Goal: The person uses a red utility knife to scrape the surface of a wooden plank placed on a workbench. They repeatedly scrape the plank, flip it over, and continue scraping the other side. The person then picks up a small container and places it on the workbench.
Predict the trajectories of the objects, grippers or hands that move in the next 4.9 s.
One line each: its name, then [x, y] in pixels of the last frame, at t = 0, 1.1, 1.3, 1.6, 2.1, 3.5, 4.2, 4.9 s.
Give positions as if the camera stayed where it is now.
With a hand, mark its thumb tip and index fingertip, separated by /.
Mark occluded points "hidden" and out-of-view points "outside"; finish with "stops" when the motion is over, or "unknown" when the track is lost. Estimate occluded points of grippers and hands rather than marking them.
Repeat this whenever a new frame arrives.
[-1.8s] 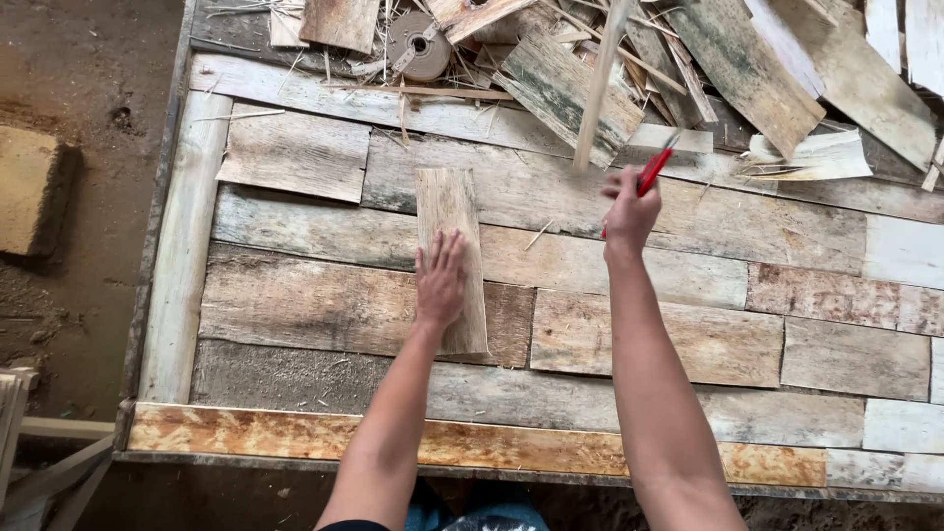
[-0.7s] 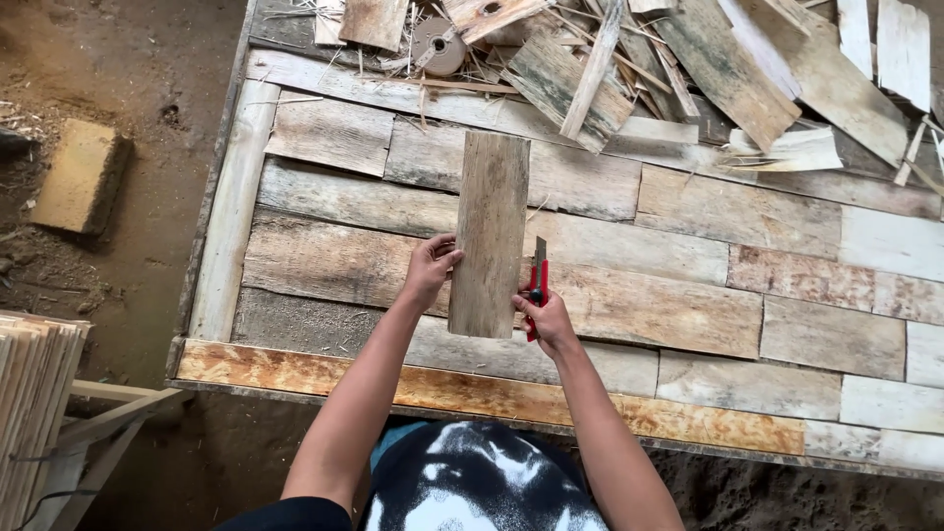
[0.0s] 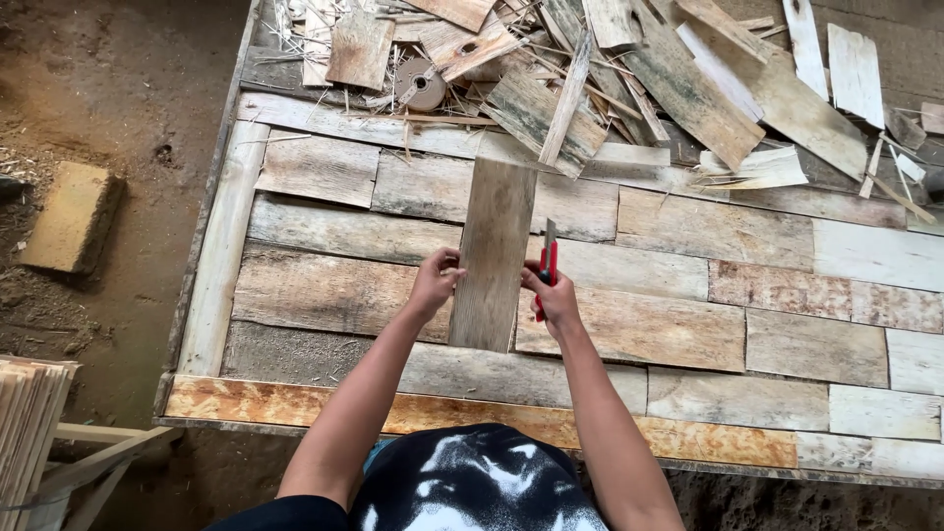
rectangular wooden veneer plank: [493, 257] [472, 257] stops
red utility knife: [547, 267] [500, 196] [496, 199] [495, 215] [497, 230] [500, 252] [502, 255] [503, 270]
left hand: [462, 270]/[463, 258] [482, 227]/[485, 196] [482, 227]/[485, 195] [485, 229]/[485, 197] [483, 229]/[487, 198] [485, 257]/[494, 221] [486, 270]/[494, 234] [484, 283]/[497, 247]
right hand: [517, 270]/[524, 266] [489, 208]/[500, 213] [486, 213]/[497, 217] [489, 231]/[500, 232] [491, 245]/[501, 245] [493, 267]/[502, 269] [496, 267]/[504, 273] [496, 279]/[505, 286]

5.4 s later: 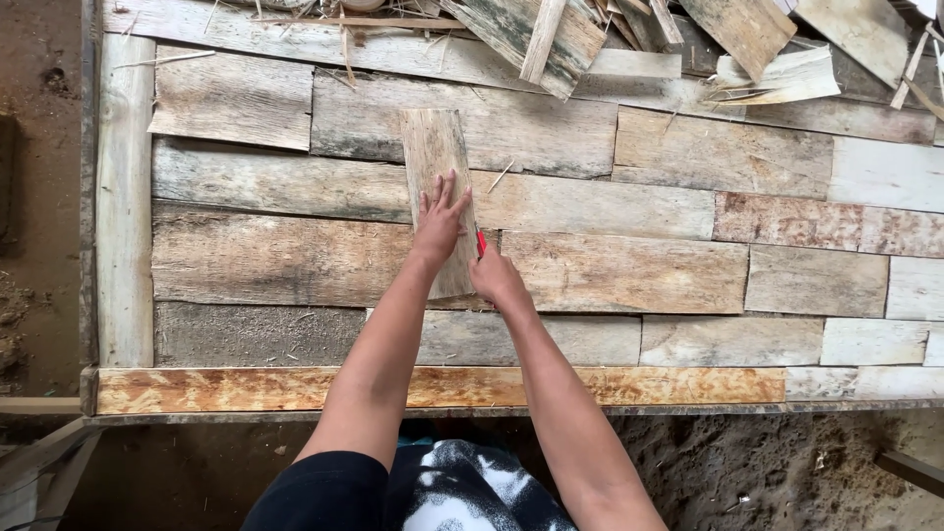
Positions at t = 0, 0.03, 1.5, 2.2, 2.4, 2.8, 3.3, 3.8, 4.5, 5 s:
red utility knife: [481, 243] [482, 245] [494, 310] [506, 202] [500, 197] [543, 178] [519, 158] [633, 27] [474, 150] [475, 184]
right hand: [468, 261]/[479, 260] [469, 264]/[480, 263] [479, 330]/[488, 332] [478, 224]/[492, 222] [478, 225]/[488, 217] [526, 198]/[526, 195] [501, 180]/[505, 185] [573, 28]/[598, 56] [464, 168]/[474, 177] [468, 202]/[475, 213]

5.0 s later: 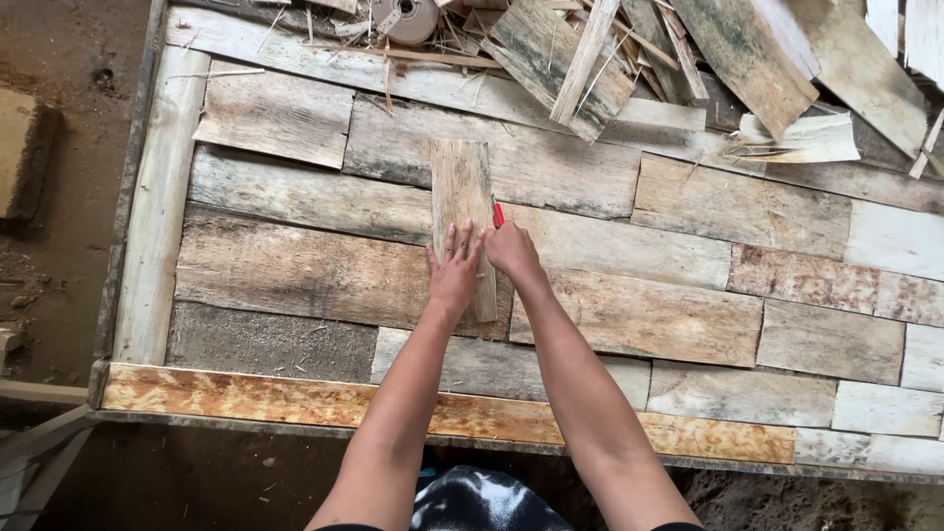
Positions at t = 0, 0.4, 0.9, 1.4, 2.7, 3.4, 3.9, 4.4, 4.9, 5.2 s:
rectangular wooden veneer plank: [463, 232] [463, 231] [464, 229] [464, 230] [463, 229] [466, 233] [468, 234] [462, 230] [424, 237] [321, 315]
red utility knife: [497, 215] [497, 233] [499, 246] [500, 267] [503, 321] [538, 355] [512, 267] [516, 287] [513, 312] [458, 315]
left hand: [483, 276]/[484, 231] [482, 278]/[484, 234] [480, 275]/[485, 234] [480, 275]/[484, 234] [480, 271]/[482, 232] [470, 268]/[456, 230] [441, 252]/[429, 234] [428, 251]/[428, 232] [429, 257]/[422, 239] [333, 303]/[337, 285]
right hand: [489, 233]/[495, 243] [483, 253]/[492, 262] [487, 265]/[494, 275] [488, 286]/[495, 293] [495, 341]/[501, 351] [527, 368]/[519, 386] [491, 291]/[500, 288] [485, 297]/[493, 293] [495, 294]/[489, 311] [428, 324]/[441, 316]

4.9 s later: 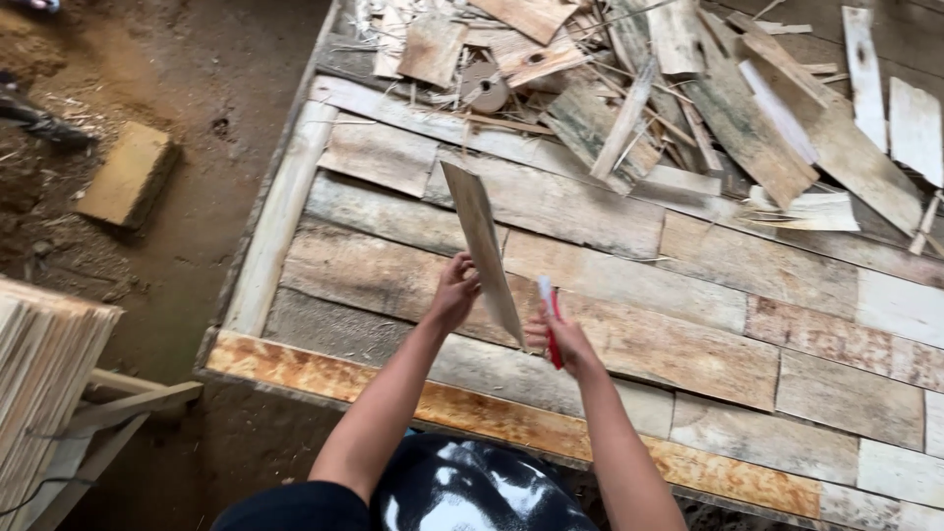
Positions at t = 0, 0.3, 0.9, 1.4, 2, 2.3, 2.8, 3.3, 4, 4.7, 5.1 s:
rectangular wooden veneer plank: [482, 254] [392, 308] [358, 335] [357, 336] [355, 337] [350, 321] [374, 281] [372, 264] [509, 224] [528, 239] [524, 238]
red utility knife: [552, 322] [501, 327] [457, 336] [454, 346] [453, 346] [457, 324] [455, 289] [432, 268] [552, 249] [576, 239] [564, 198]
left hand: [484, 271]/[481, 255] [412, 290]/[417, 277] [287, 343]/[278, 337] [278, 322]/[277, 316] [277, 329]/[272, 322] [277, 294]/[262, 280] [345, 293]/[335, 295] [360, 254]/[349, 261] [496, 222]/[498, 215] [518, 240]/[516, 217] [537, 253]/[542, 214]
right hand: [538, 303]/[530, 321] [475, 331]/[485, 328] [433, 348]/[443, 341] [433, 360]/[439, 353] [431, 358]/[442, 352] [431, 332]/[442, 331] [427, 289]/[443, 285] [417, 266]/[419, 256] [529, 250]/[531, 255] [558, 249]/[560, 257] [556, 206]/[563, 211]

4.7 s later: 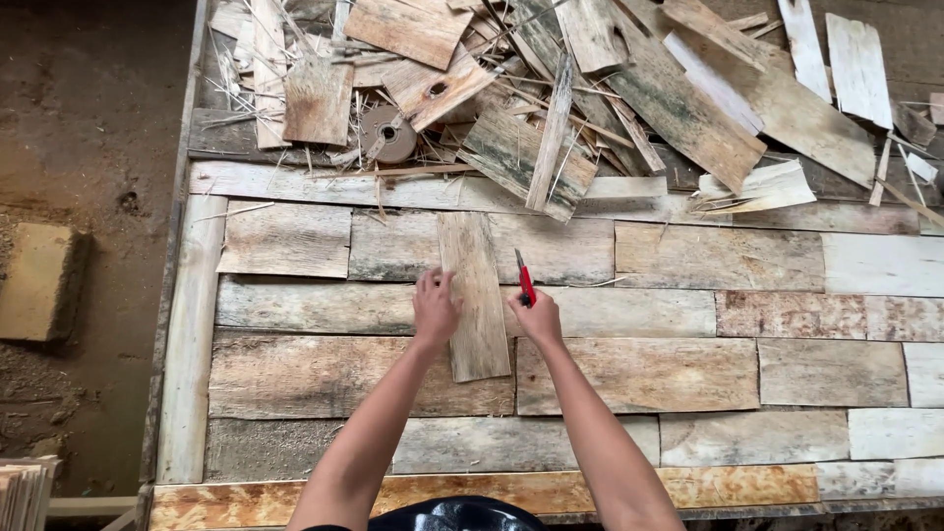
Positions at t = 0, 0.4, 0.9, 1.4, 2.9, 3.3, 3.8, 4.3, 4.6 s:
red utility knife: [525, 283] [501, 247] [493, 251] [495, 275] [498, 305] [503, 302] [502, 311] [503, 317] [503, 323]
left hand: [463, 299]/[455, 275] [487, 308]/[483, 264] [488, 311]/[483, 263] [485, 301]/[482, 264] [485, 317]/[485, 274] [486, 325]/[489, 284] [485, 329]/[487, 290] [488, 336]/[489, 292] [486, 337]/[490, 304]
right hand: [508, 299]/[512, 305] [494, 260]/[504, 258] [487, 266]/[500, 265] [485, 295]/[500, 288] [491, 321]/[502, 319] [498, 314]/[507, 317] [491, 329]/[502, 329] [495, 333]/[506, 331] [498, 338]/[505, 335]

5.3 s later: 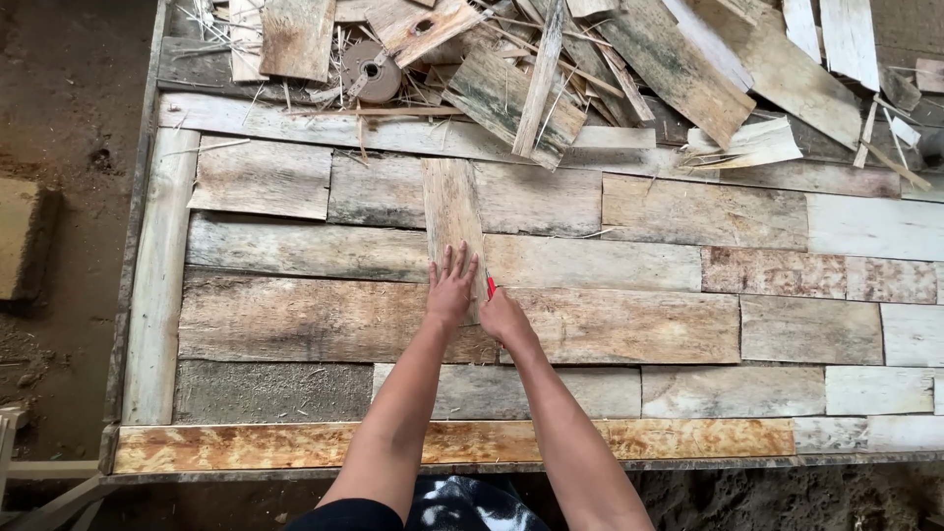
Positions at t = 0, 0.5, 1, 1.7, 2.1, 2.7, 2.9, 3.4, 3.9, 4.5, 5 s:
red utility knife: [490, 288] [494, 307] [497, 327] [499, 346] [522, 320] [496, 277] [505, 276] [531, 229] [532, 184] [491, 213] [496, 205]
left hand: [470, 301]/[477, 258] [472, 300]/[476, 256] [472, 297]/[476, 256] [473, 298]/[475, 256] [475, 301]/[476, 256] [474, 300]/[477, 255] [476, 301]/[478, 255] [476, 299]/[477, 257] [472, 295]/[477, 258] [472, 269]/[470, 218] [473, 269]/[471, 219]
right hand: [483, 305]/[494, 303] [485, 323]/[496, 321] [491, 345]/[497, 346] [489, 366]/[496, 365] [510, 336]/[511, 347] [483, 299]/[487, 295] [497, 291]/[498, 290] [513, 237]/[515, 236] [506, 202]/[514, 214] [481, 229]/[485, 236] [483, 225]/[485, 221]

